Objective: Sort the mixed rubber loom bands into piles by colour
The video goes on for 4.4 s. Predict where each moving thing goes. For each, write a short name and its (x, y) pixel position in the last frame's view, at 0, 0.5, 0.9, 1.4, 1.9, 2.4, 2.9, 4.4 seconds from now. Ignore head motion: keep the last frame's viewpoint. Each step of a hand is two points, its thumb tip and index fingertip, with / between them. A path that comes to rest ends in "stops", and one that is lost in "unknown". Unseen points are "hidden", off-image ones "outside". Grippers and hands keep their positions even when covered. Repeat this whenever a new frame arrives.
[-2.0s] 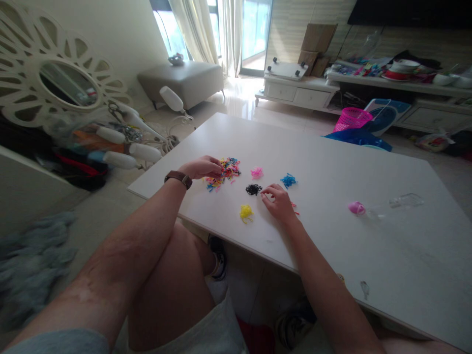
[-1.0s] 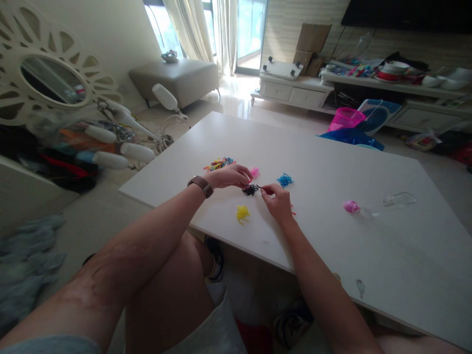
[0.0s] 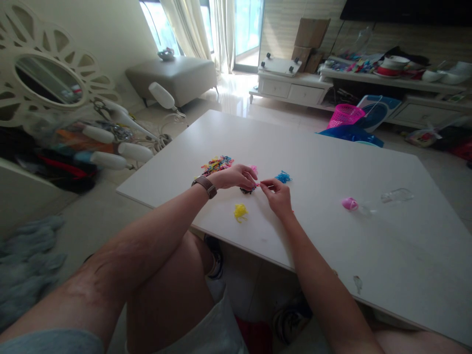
red loom band: (259, 185) (281, 189) (282, 199) hidden hidden hidden hidden hidden
blue loom band: hidden hidden hidden hidden (271, 183) (269, 185) (290, 181) hidden
left hand: (257, 188)/(257, 181) (253, 181)/(251, 176) (253, 172)/(248, 167) (251, 172)/(247, 164) (273, 189)/(276, 177) (271, 188)/(274, 178) (245, 156)/(243, 154) (220, 168)/(219, 167)
right hand: (260, 184)/(260, 184) (282, 188)/(284, 190) (284, 198)/(284, 200) (281, 189)/(282, 192) (273, 186)/(271, 182) (271, 189)/(271, 185) (290, 180)/(291, 180) (289, 181)/(289, 182)

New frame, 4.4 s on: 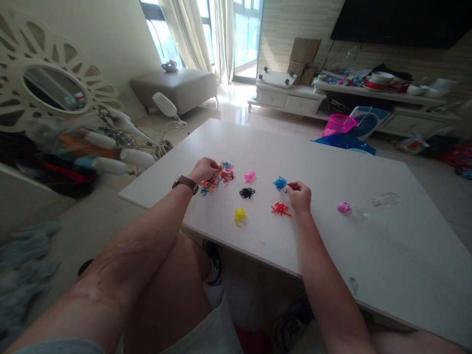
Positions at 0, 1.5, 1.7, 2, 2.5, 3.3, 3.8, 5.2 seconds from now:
small bunch of mixed loom bands: (219, 168) (216, 168) (216, 168) (221, 170) (228, 182) (223, 169) (218, 181) (220, 169)
left hand: (221, 173)/(220, 172) (221, 171)/(213, 169) (220, 171)/(214, 169) (224, 175)/(219, 173) (227, 187)/(228, 184) (228, 170)/(226, 167) (219, 186)/(217, 183) (225, 170)/(225, 166)

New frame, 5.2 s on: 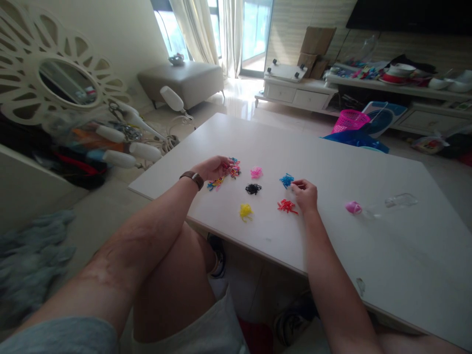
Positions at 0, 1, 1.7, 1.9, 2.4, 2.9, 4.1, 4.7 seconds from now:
small bunch of mixed loom bands: (226, 164) (209, 183) (236, 176) (252, 178) (270, 183) (268, 186) (266, 183) (252, 174)
black loom band: hidden hidden hidden hidden hidden hidden (272, 183) (269, 192)
left hand: (232, 165)/(232, 162) (210, 189)/(208, 184) (237, 181)/(231, 179) (257, 183)/(251, 181) (275, 186)/(269, 184) (265, 170)/(271, 178) (271, 183)/(269, 183) (257, 173)/(253, 172)
right hand: (292, 184)/(291, 185) (291, 184)/(291, 185) (288, 184)/(287, 185) (278, 186)/(277, 187) (280, 184)/(280, 185) (294, 179)/(296, 180) (276, 185)/(276, 186) (281, 185)/(280, 187)

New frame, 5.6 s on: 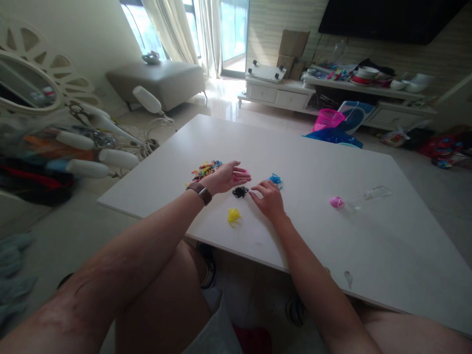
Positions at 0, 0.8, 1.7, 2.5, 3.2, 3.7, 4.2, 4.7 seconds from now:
small bunch of mixed loom bands: (242, 177) (255, 183) (241, 172) (233, 169) (256, 179) hidden hidden hidden
red loom band: hidden hidden hidden hidden hidden (264, 187) (266, 186) (274, 193)
left hand: (241, 163)/(246, 169) (258, 184)/(263, 178) (246, 173)/(244, 170) (233, 161)/(234, 160) (257, 177)/(259, 174) (270, 182)/(262, 182) (271, 187)/(265, 185) (227, 165)/(223, 164)
right hand: (249, 191)/(249, 191) (256, 188)/(255, 192) (277, 181)/(274, 181) (288, 181)/(286, 188) (270, 184)/(269, 186) (263, 187)/(265, 187) (266, 187)/(266, 187) (275, 192)/(273, 193)

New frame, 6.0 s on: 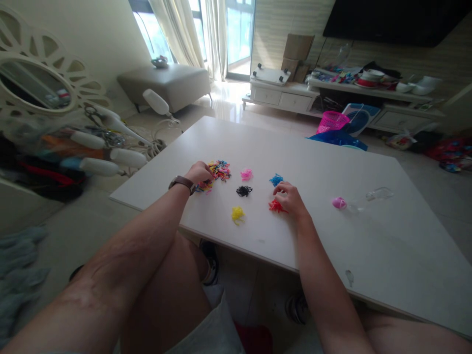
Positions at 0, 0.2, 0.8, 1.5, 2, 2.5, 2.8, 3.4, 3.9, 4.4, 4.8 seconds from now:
small bunch of mixed loom bands: hidden (211, 172) (213, 174) (221, 168) (260, 186) (264, 188) (265, 188) (264, 188) (250, 172) (243, 171) (264, 185)
right hand: (278, 196)/(275, 197) (278, 195)/(275, 196) (279, 191)/(278, 193) (277, 189)/(278, 192) (263, 189)/(264, 187) (286, 178)/(286, 182) (288, 178)/(285, 178) (267, 188)/(267, 190) (271, 184)/(272, 182) (274, 183)/(274, 186) (269, 186)/(269, 186)

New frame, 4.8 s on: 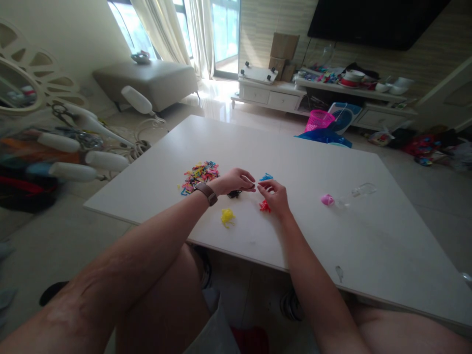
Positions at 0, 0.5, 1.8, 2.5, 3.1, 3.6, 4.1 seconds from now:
small bunch of mixed loom bands: (254, 186) (236, 184) hidden hidden hidden hidden hidden
left hand: (257, 187)/(254, 183) (232, 185)/(236, 185) (211, 179)/(209, 174) (209, 164)/(207, 164) stops

